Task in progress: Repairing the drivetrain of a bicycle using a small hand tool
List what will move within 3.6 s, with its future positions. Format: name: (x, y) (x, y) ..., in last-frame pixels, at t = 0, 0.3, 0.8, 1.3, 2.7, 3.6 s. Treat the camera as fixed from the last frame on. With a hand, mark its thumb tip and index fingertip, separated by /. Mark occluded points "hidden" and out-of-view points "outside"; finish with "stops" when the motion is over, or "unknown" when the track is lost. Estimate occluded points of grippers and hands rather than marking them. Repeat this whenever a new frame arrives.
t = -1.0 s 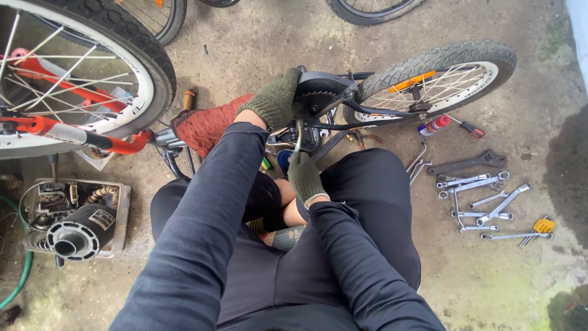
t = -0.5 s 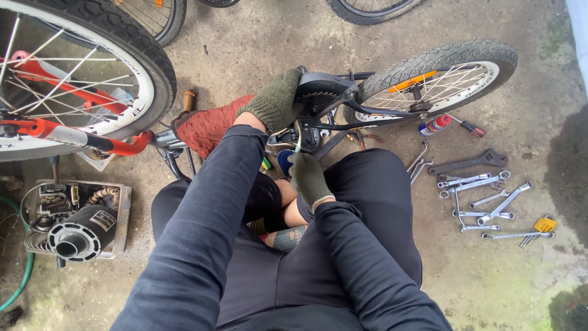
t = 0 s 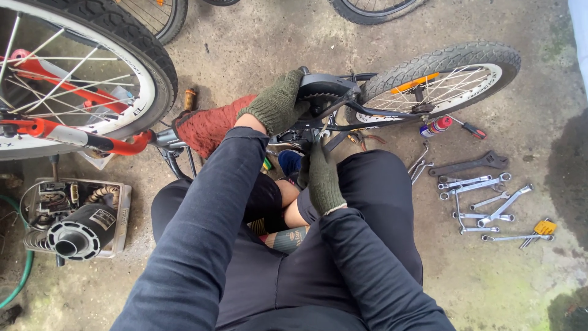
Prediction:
white and teal toothbrush: (321, 141) (358, 114) (360, 97) (369, 97) (346, 99) (335, 86)
left hand: (311, 102)/(305, 73) (308, 86)/(303, 74) (303, 76)/(300, 74) (300, 73)/(299, 69) (304, 69)/(307, 70) (328, 52)/(334, 59)
right hand: (323, 138)/(310, 145) (324, 123)/(339, 122) (337, 110)/(354, 103) (349, 119)/(360, 111) (359, 107)/(361, 106) (356, 76)/(360, 86)

